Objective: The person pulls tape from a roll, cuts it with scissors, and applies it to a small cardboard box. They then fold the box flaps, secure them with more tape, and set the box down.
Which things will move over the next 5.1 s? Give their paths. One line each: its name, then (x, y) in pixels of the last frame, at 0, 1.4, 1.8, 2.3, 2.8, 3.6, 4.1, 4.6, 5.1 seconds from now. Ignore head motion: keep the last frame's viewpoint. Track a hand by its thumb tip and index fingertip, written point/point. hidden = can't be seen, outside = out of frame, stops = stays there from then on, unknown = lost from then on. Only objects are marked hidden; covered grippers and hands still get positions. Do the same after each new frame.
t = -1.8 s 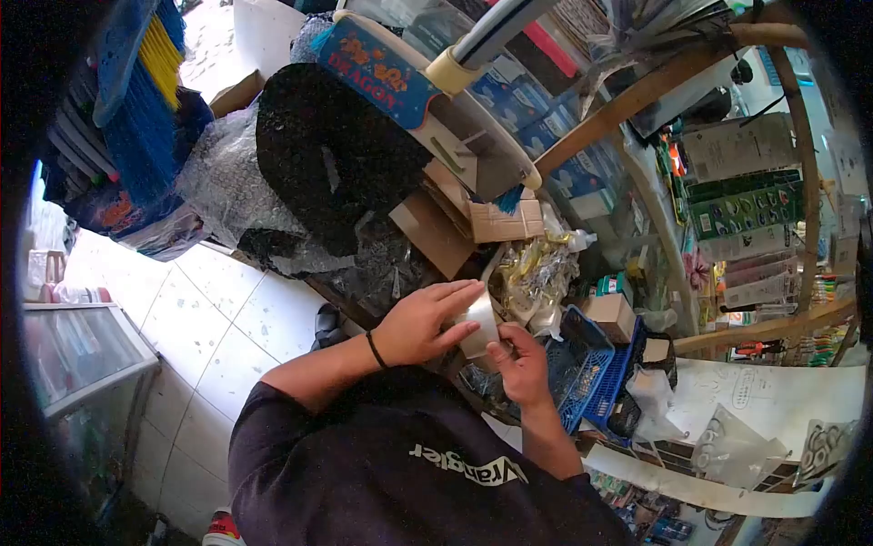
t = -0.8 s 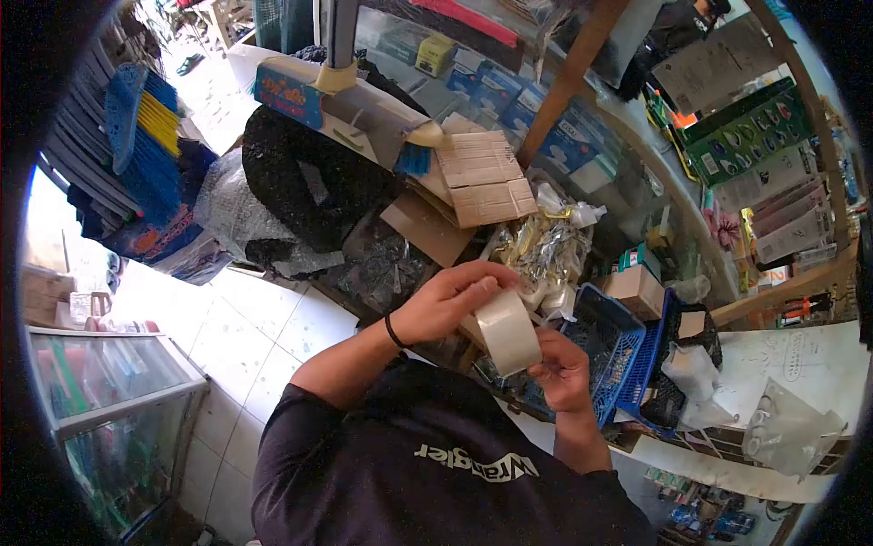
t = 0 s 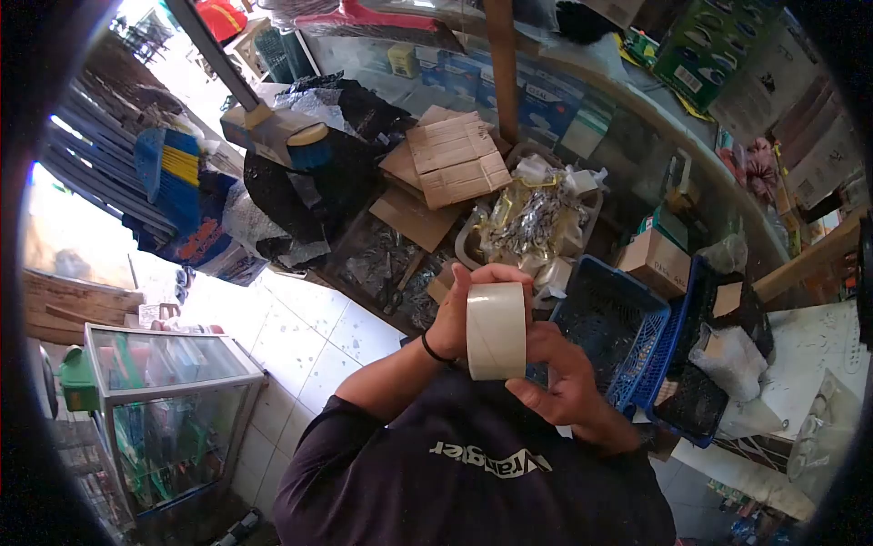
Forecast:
roll of clear packing tape: (496, 330) (305, 272) (294, 257) (294, 246) (288, 255) (289, 252) (292, 254) (304, 256) (311, 258)
left hand: (447, 260)/(527, 280) (323, 198)/(350, 243) (310, 185)/(333, 229) (297, 179)/(335, 216) (285, 189)/(326, 224) (255, 222)/(315, 215) (253, 231)/(311, 213) (266, 228)/(325, 217) (272, 226)/(337, 221)
right hand: (510, 385)/(512, 359) (284, 327)/(293, 303) (281, 308)/(284, 286) (287, 304)/(288, 282) (280, 310)/(289, 294) (290, 274)/(288, 258) (297, 271)/(296, 258) (305, 273)/(304, 257) (312, 274)/(307, 256)

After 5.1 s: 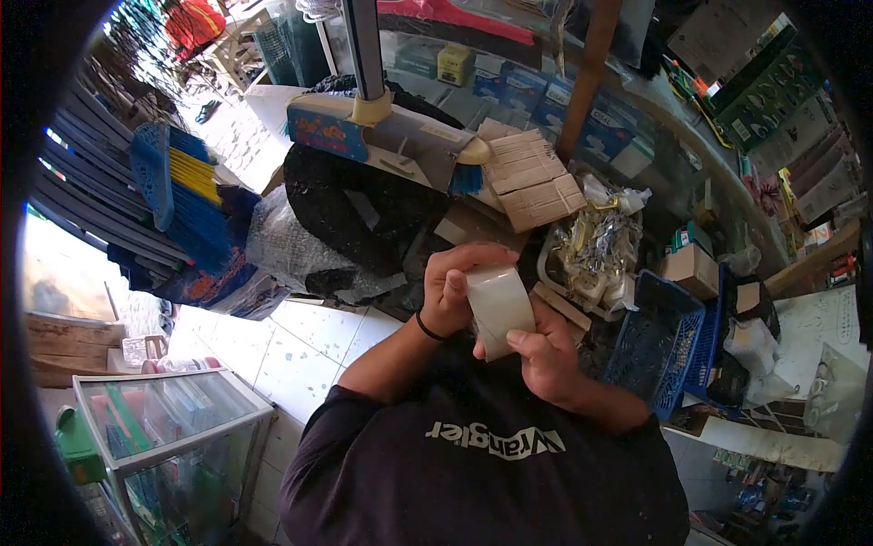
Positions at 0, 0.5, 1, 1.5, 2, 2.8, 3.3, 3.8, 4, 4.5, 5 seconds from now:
roll of clear packing tape: (501, 311) (522, 324) (484, 316) (391, 330) (388, 336) (500, 318) (559, 322) (590, 314) (601, 317) (613, 320) (608, 324)
left hand: (449, 275)/(505, 261) (480, 300)/(525, 275) (440, 271)/(489, 267) (342, 296)/(382, 290) (344, 306)/(378, 296) (454, 278)/(500, 269) (523, 280)/(559, 269) (580, 297)/(597, 263) (592, 303)/(609, 267) (610, 308)/(615, 269) (601, 305)/(606, 273)
right hand: (513, 332)/(481, 308) (545, 329)/(508, 315) (551, 326)/(522, 316) (459, 331)/(469, 316) (465, 329)/(477, 307) (543, 323)/(523, 322) (587, 344)/(556, 322) (605, 337)/(579, 325) (615, 338)/(591, 327) (624, 338)/(605, 330) (620, 344)/(598, 329)

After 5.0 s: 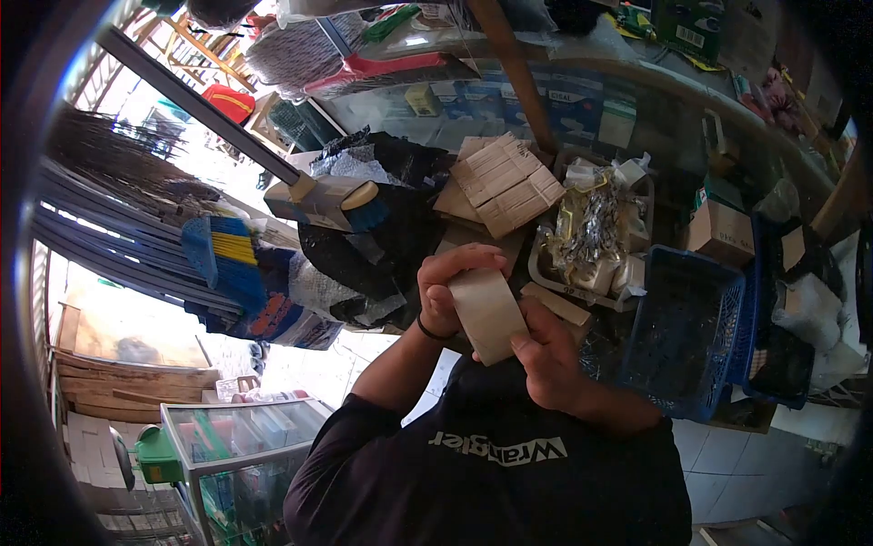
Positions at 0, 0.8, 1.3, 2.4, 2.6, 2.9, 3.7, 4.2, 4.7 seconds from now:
roll of clear packing tape: (488, 317) (507, 319) (512, 320) (504, 321) (502, 325) (503, 325) (528, 311) (547, 356) (548, 366)
left hand: (424, 298)/(495, 264) (451, 301)/(512, 266) (458, 302)/(517, 266) (478, 252)/(518, 272) (479, 261)/(517, 276) (479, 267)/(517, 276) (483, 310)/(504, 271) (537, 343)/(547, 336) (539, 350)/(543, 344)
right hand: (516, 337)/(492, 323) (534, 337)/(510, 325) (537, 338)/(513, 321) (547, 329)/(548, 320) (551, 329)/(545, 320) (546, 333)/(541, 319) (565, 302)/(549, 304) (571, 306)/(553, 325) (568, 311)/(550, 332)

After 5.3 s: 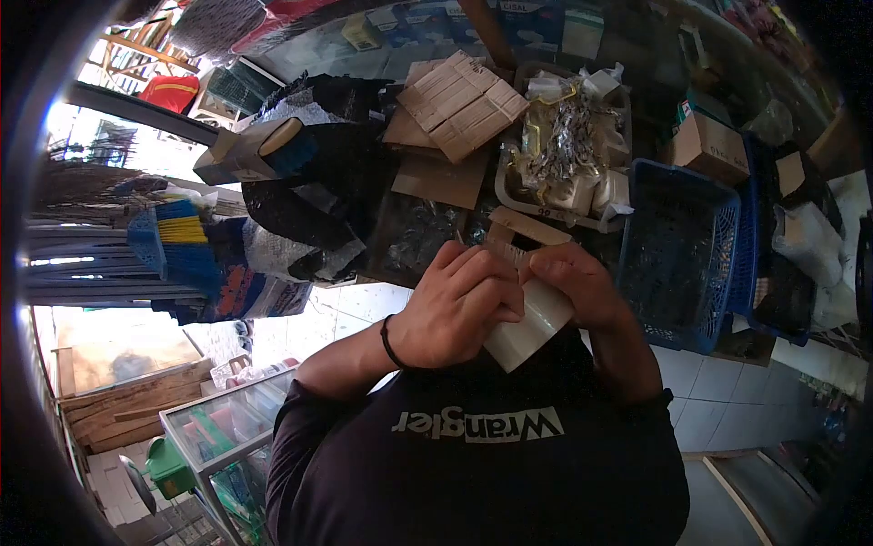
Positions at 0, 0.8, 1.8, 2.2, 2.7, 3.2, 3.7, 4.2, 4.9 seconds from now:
roll of clear packing tape: (528, 325) (517, 330) (511, 335) stops
left hand: (508, 311)/(514, 304) (501, 327)/(511, 320) (490, 328)/(500, 323) (489, 326)/(497, 323) (487, 325)/(497, 320) (485, 324)/(493, 318) (488, 325)/(494, 317) (496, 314)/(502, 297) (494, 314)/(498, 304)
right hand: (538, 260)/(523, 288) (517, 272)/(502, 292) (509, 268)/(490, 289) (508, 267)/(489, 288) (508, 264)/(488, 288) (506, 262)/(486, 282) (506, 262)/(488, 278) (509, 248)/(494, 270) (501, 247)/(491, 272)

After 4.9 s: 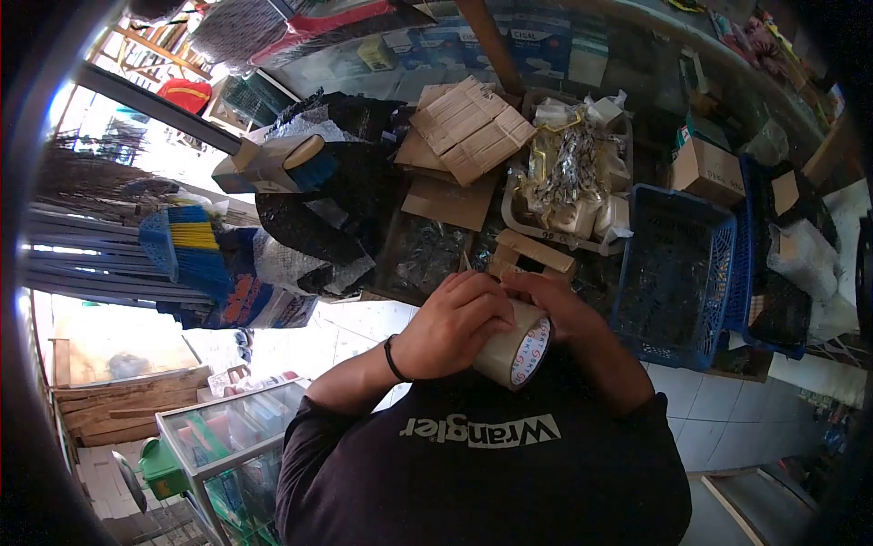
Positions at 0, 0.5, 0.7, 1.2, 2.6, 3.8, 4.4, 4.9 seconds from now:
roll of clear packing tape: (514, 344) (507, 349) (509, 345) (518, 318) (487, 286) (444, 324) (466, 341) (457, 339)
left hand: (502, 328)/(505, 319) (490, 334)/(494, 325) (482, 344)/(485, 336) (460, 333)/(463, 326) (428, 263)/(430, 250) (437, 287)/(437, 273) (465, 294)/(473, 276) (461, 298)/(476, 275)
right hand: (509, 267)/(498, 290) (506, 276)/(491, 296) (513, 305)/(496, 291) (550, 241)/(530, 266) (514, 285)/(518, 291) (448, 303)/(455, 285) (481, 296)/(482, 290) (478, 291)/(481, 280)

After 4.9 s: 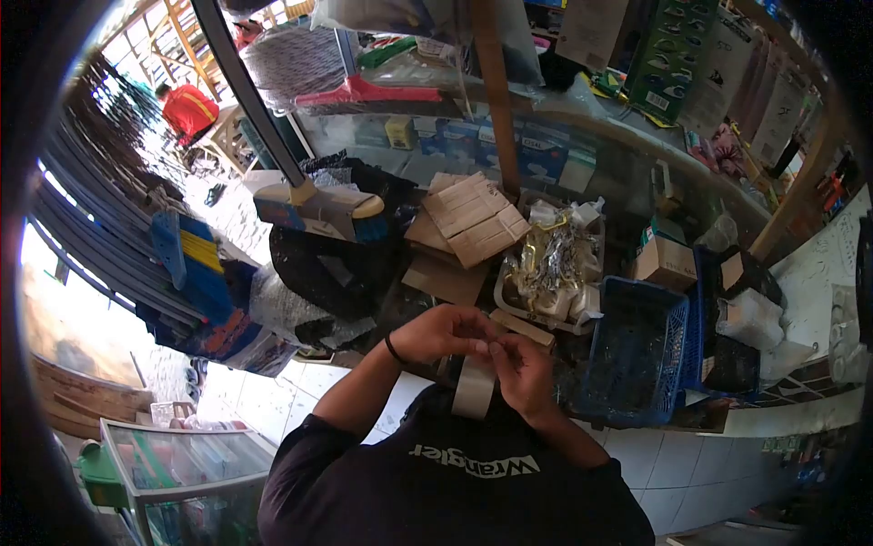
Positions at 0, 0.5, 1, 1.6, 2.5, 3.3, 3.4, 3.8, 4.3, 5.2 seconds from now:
roll of clear packing tape: (475, 386) (431, 391) (385, 393) (350, 410) (336, 396) (461, 447) (473, 454) (476, 455) (421, 410) (400, 361)
left hand: (485, 351)/(495, 335) (440, 355)/(447, 347) (398, 358)/(400, 355) (362, 378)/(375, 374) (348, 358)/(348, 358) (474, 400)/(472, 399) (488, 409)/(485, 408) (490, 407)/(489, 407) (428, 359)/(430, 359) (420, 317)/(419, 319)
right hand: (494, 348)/(496, 340) (449, 349)/(452, 348) (409, 360)/(415, 362) (394, 386)/(393, 386) (333, 408)/(345, 411) (465, 465)/(471, 466) (488, 459)/(483, 466) (513, 422)/(508, 426) (469, 384)/(479, 372) (472, 373)/(483, 364)

